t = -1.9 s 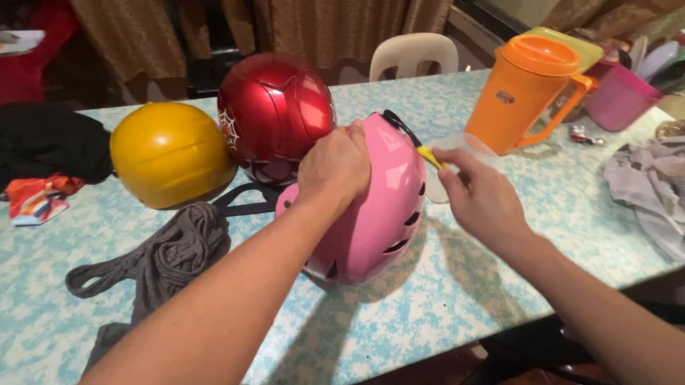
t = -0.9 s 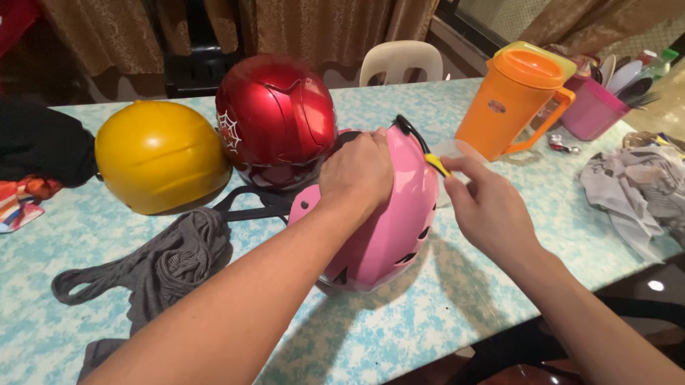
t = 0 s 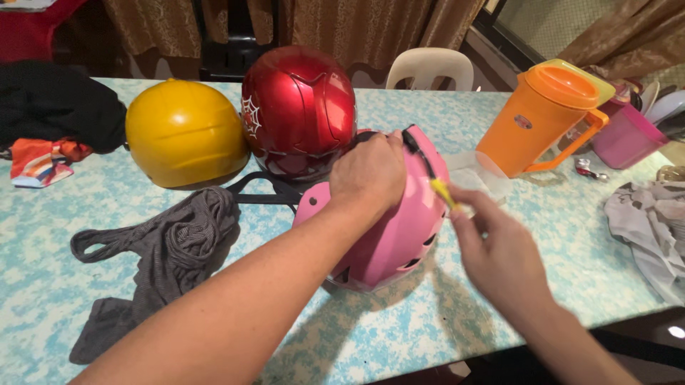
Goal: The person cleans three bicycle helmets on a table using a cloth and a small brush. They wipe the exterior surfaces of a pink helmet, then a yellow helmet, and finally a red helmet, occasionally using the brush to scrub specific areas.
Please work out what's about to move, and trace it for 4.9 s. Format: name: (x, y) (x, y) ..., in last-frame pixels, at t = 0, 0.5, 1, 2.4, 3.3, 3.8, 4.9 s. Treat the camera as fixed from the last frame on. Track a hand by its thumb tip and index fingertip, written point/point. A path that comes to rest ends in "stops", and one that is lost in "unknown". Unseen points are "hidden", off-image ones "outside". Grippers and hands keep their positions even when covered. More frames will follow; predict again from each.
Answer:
pink helmet: (382, 212) (374, 210) (371, 208) (357, 190) (335, 188) (343, 202) (294, 141)
yellow and black toothbrush: (442, 191) (449, 202) (435, 223) (434, 209) (425, 195) (402, 181) (428, 249)
left hand: (393, 134)/(382, 160) (382, 129)/(372, 155) (373, 138)/(357, 174) (320, 109)/(331, 145) (278, 118)/(293, 142) (327, 125)/(306, 155) (177, 103)/(210, 114)
right hand: (455, 208)/(452, 186) (458, 231)/(457, 210) (447, 241)/(447, 214) (449, 225)/(447, 197) (434, 216)/(433, 194) (419, 201)/(415, 179) (434, 260)/(436, 244)

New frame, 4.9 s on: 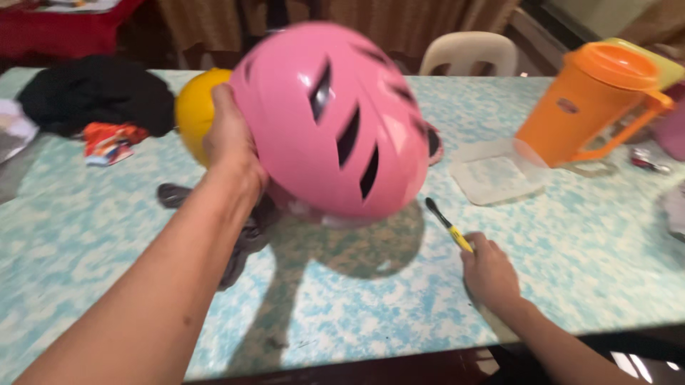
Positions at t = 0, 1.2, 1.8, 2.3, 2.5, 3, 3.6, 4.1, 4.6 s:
pink helmet: (329, 123) (94, 173) (118, 170) (148, 164) (153, 160) (161, 161) (143, 159) (125, 171) (105, 200)
yellow and black toothbrush: (458, 237) hidden hidden hidden (380, 209) stops
gray cloth: (238, 237) (71, 83) (93, 81) (138, 82) (223, 105) (236, 107) (219, 105) (174, 107) (112, 133)
left hand: (223, 82)/(251, 95) outside/(45, 135) (34, 81)/(83, 131) (57, 73)/(107, 119) (76, 86)/(128, 123) (94, 94)/(141, 138) (64, 97)/(117, 132) (18, 124)/(86, 153) (14, 89)/(57, 124)
right hand: (463, 251)/(467, 236) (78, 98)/(102, 60) (64, 73)/(95, 64) (100, 63)/(119, 62) (145, 37)/(160, 48) (164, 51)/(172, 59) (140, 45)/(152, 53) (91, 55)/(108, 51) (42, 87)/(55, 71)

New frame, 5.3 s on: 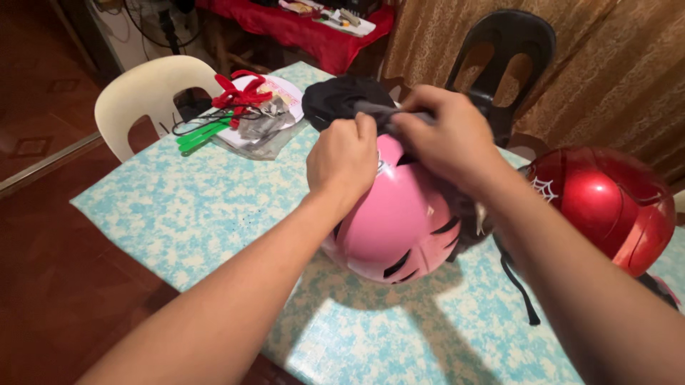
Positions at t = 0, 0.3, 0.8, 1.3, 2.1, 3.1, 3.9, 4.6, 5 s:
pink helmet: (394, 212) (395, 215) (393, 214) (393, 193) (416, 149) (392, 99) (391, 115) (442, 117) (433, 147)
gray cloth: (460, 187) (469, 179) (466, 175) (467, 184) (517, 219) (460, 168) (466, 195) (485, 171) (508, 229)
left hand: (362, 114)/(364, 147) (355, 121)/(353, 153) (339, 136)/(342, 171) (381, 126)/(370, 165) (311, 81)/(340, 107) (307, 137)/(334, 112) (338, 116)/(374, 114) (374, 85)/(402, 105) (325, 112)/(365, 119)
right hand: (403, 123)/(409, 118) (409, 134)/(418, 130) (392, 141)/(400, 133) (419, 133)/(424, 121) (507, 114)/(476, 130) (473, 127)/(481, 128) (444, 127)/(456, 118) (478, 188)/(488, 181) (576, 143)/(565, 148)

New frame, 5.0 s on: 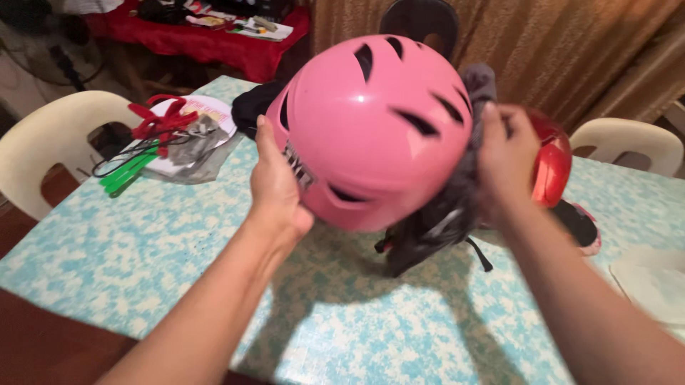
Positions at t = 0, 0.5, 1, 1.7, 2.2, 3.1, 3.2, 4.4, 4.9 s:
pink helmet: (369, 133) (342, 157) (372, 185) (374, 109) (405, 95) outside outside hidden hidden
gray cloth: (452, 192) (455, 132) (481, 163) (445, 181) (429, 264) stops
left hand: (260, 120)/(302, 120) (276, 93)/(295, 135) (292, 85)/(316, 128) (286, 163)/(306, 142) (316, 124)/(335, 105) (619, 267)/(679, 277) outside unknown
right hand: (487, 105)/(481, 112) (398, 65)/(394, 59) (437, 108)/(430, 113) (473, 134)/(467, 141) (493, 165)/(474, 166) outside outside unknown

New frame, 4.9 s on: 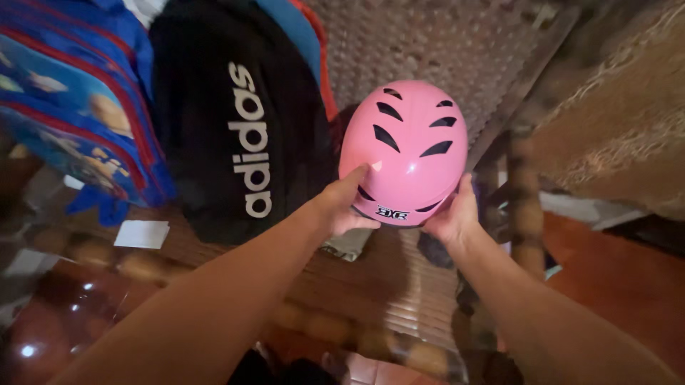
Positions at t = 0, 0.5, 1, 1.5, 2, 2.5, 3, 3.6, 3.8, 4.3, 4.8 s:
pink helmet: (404, 154) (380, 110) (369, 125) (379, 121) (379, 121) (379, 121) (379, 121) hidden hidden hidden hidden
black Adidas backpack: (244, 120) (244, 120) (244, 120) (291, 107) (277, 94) (287, 119) (287, 119) (287, 119) hidden hidden hidden
left hand: (368, 164)/(371, 179) (363, 125)/(354, 132) (354, 154)/(353, 157) (291, 150)/(294, 165) (260, 137)/(254, 149) (325, 127)/(321, 136) (269, 110)/(265, 117) outside outside outside outside
right hand: (467, 175)/(428, 169) (422, 125)/(399, 127) (403, 147)/(393, 152) (341, 164)/(344, 153) (330, 164)/(336, 144) (369, 137)/(377, 118) (311, 129)/(320, 101) outside outside outside outside

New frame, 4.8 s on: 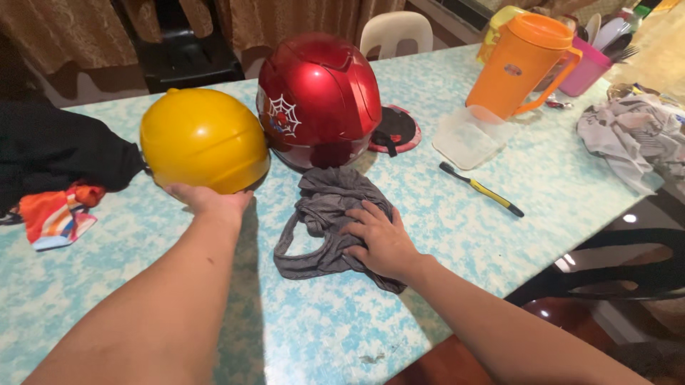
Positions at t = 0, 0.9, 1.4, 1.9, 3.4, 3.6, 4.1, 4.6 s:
gray cloth: (337, 225) (428, 192) (436, 171) (462, 174) (507, 168) (462, 212) (438, 209) (411, 198)
yellow helmet: (203, 142) (301, 225) (337, 224) (393, 200) (360, 186) (331, 210) (332, 202) (335, 202)
left hand: (171, 187)/(204, 171) (243, 170)/(235, 199) (289, 154)/(283, 189) (378, 123)/(351, 159) (322, 104)/(302, 143) (300, 116)/(287, 153) (290, 126)/(290, 162) (299, 125)/(304, 147)
right hand: (351, 256)/(346, 237) (333, 144)/(318, 136) (340, 171)/(323, 145) (467, 127)/(442, 124) (478, 99)/(462, 94) (362, 135)/(351, 124) (324, 110)/(318, 102) (320, 106)/(320, 115)

